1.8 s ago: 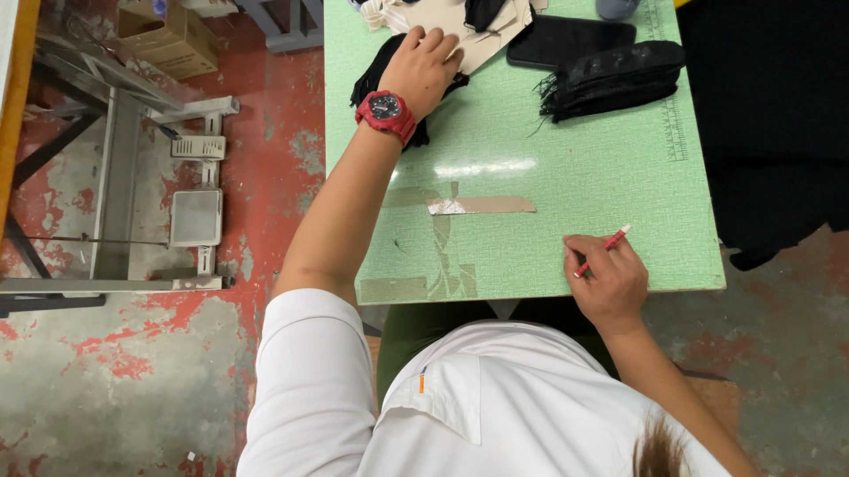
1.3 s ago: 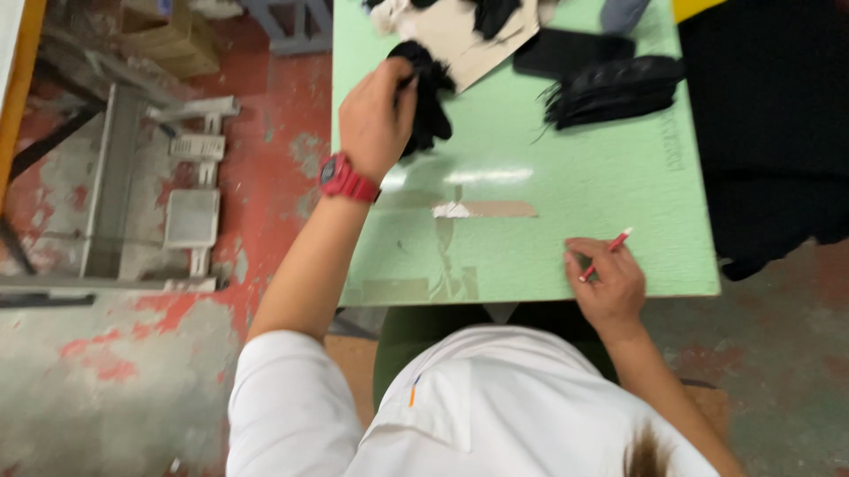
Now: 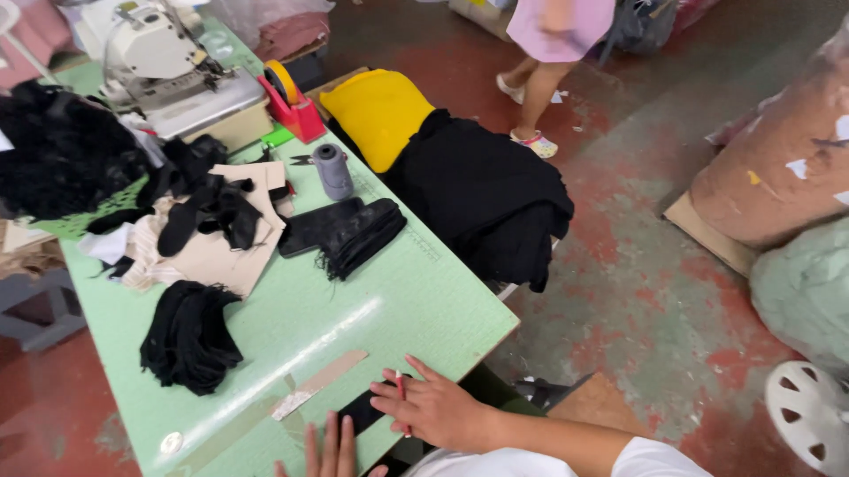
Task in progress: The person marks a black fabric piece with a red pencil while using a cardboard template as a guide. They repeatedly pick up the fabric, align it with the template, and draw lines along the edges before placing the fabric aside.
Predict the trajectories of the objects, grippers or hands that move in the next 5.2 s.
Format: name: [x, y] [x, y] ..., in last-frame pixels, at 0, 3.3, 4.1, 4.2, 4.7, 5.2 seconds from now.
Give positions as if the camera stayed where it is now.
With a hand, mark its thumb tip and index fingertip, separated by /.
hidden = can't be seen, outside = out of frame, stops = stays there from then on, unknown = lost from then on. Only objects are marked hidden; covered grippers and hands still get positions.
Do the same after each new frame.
red pencil: [402, 401] [418, 376] [428, 364] [428, 360] [418, 352] [423, 360]
black fabric piece: [361, 411] [386, 391] [368, 416] stops
right hand: [394, 424]/[374, 401] [413, 405]/[399, 399] [407, 397]/[400, 382] [406, 394]/[400, 377] [398, 389]/[393, 370] [405, 394]/[401, 383]

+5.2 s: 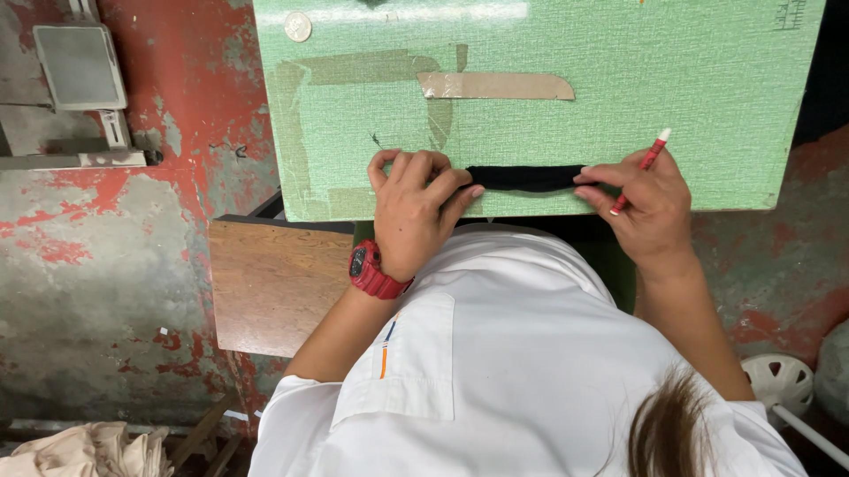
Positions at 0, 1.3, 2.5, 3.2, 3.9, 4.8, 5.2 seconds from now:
red pencil: [639, 171] [657, 144] [653, 179] [650, 225] hidden [587, 102] [611, 92]
black fabric piece: [523, 178] [522, 174] [553, 186] [622, 196] [615, 170] [487, 159] [495, 156]
left hand: [482, 185]/[467, 183] [479, 172]/[464, 166] [529, 173]/[515, 172] [649, 168]/[661, 171] [653, 137]/[655, 137] [432, 177]/[441, 169] [472, 188]/[501, 173]
right hand: [577, 187]/[585, 173] [577, 167]/[608, 163] [594, 210]/[606, 202] [617, 230]/[609, 243] [605, 214]/[597, 229] [549, 156]/[572, 158] [549, 157]/[568, 143]

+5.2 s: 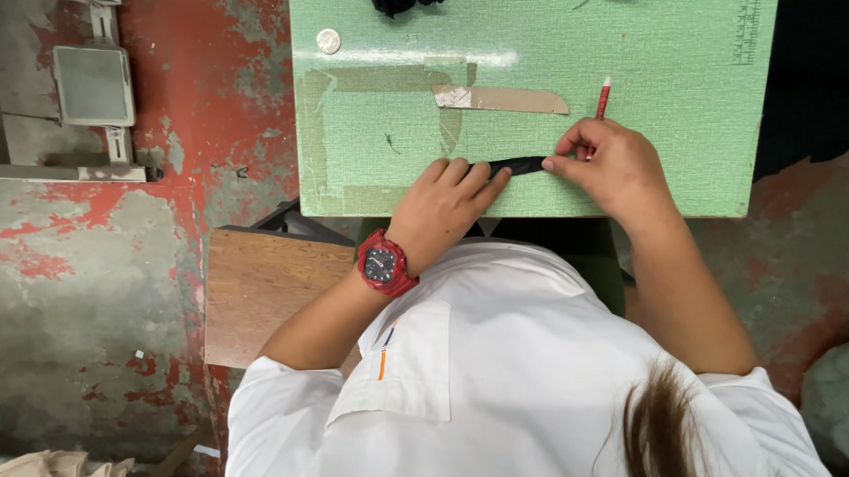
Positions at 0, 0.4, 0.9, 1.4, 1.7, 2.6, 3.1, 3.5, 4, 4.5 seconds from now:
red pencil: [600, 111] [601, 51] [563, 102] [550, 98] [555, 94] [610, 142] [566, 166] [559, 164] [601, 142] [522, 170]
cardboard template strip: [501, 99] [493, 110] [490, 160] [481, 168] [486, 167] [485, 177] [481, 177] [478, 176] [479, 177] [457, 202]
left hand: [480, 187]/[506, 174] [476, 197]/[504, 172] [475, 203]/[506, 171] [506, 228]/[518, 212] [525, 176]/[525, 148] [521, 176]/[523, 161] [519, 174]/[524, 170] [517, 172]/[522, 168] [520, 175]/[522, 161] [438, 191]/[428, 155]
right hand: [547, 167]/[563, 155] [547, 114]/[564, 107] [545, 159]/[551, 163] [536, 151]/[548, 155] [535, 156]/[546, 153] [589, 143]/[588, 136] [547, 166]/[551, 163] [536, 167]/[546, 164] [574, 141]/[571, 135] [485, 189]/[487, 172]

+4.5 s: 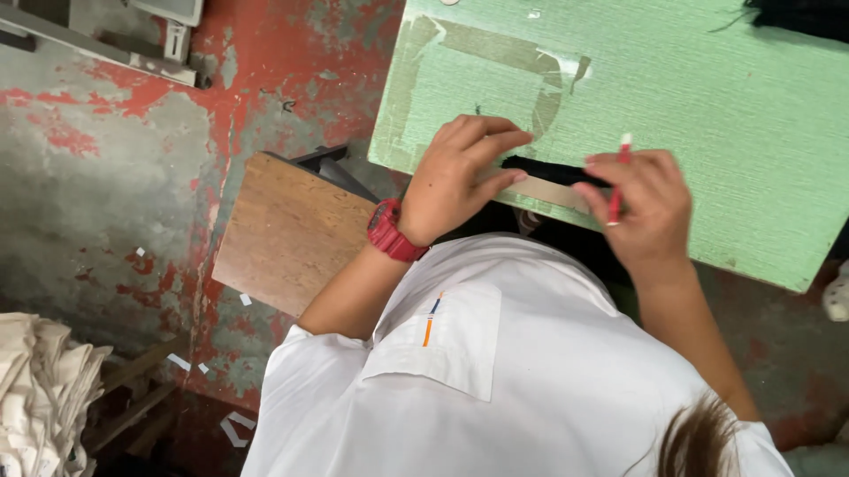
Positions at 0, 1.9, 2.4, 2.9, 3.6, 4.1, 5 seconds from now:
red pencil: [620, 179] hidden [575, 162] [589, 162] [587, 149] [617, 146] [575, 144]
cardboard template strip: [547, 191] [504, 182] [526, 180] [546, 176] [540, 162] [563, 161] [545, 163]
left hand: [524, 176]/[530, 136] [491, 155]/[506, 148] [513, 176]/[528, 165] [526, 180]/[493, 186] [522, 161]/[492, 175] [502, 154]/[524, 138] [509, 158]/[515, 153]

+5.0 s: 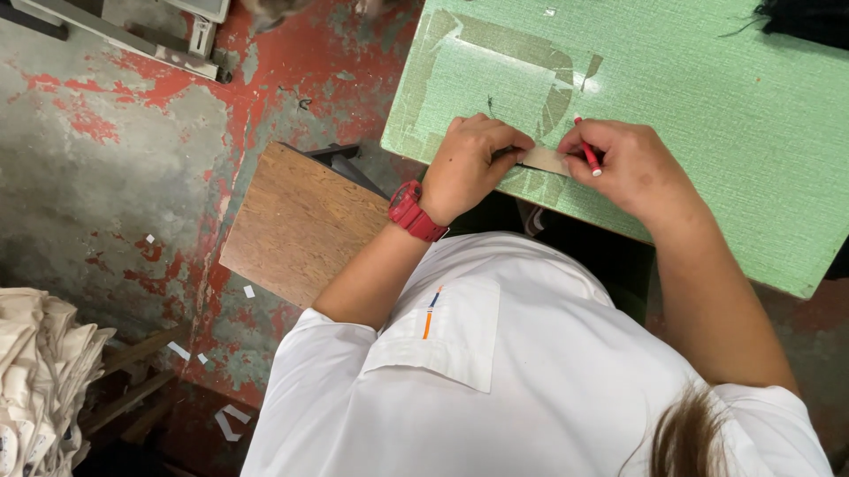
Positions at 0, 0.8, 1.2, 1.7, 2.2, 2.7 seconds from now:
red pencil: [588, 146] [585, 145] [568, 148] [549, 160] [537, 162] [720, 150]
cardboard template strip: [557, 163] [570, 162] [575, 160] [574, 159] [577, 160] [591, 62]
left hand: [522, 156]/[528, 151] [519, 159]/[524, 154] [522, 159]/[523, 154] [520, 157]/[522, 153] [519, 160]/[524, 153] [516, 99]/[520, 92]
right hand: [567, 166]/[564, 150] [557, 145]/[543, 125] [544, 145]/[547, 142] [522, 159]/[531, 155] [514, 163]/[531, 160] [703, 128]/[691, 129]

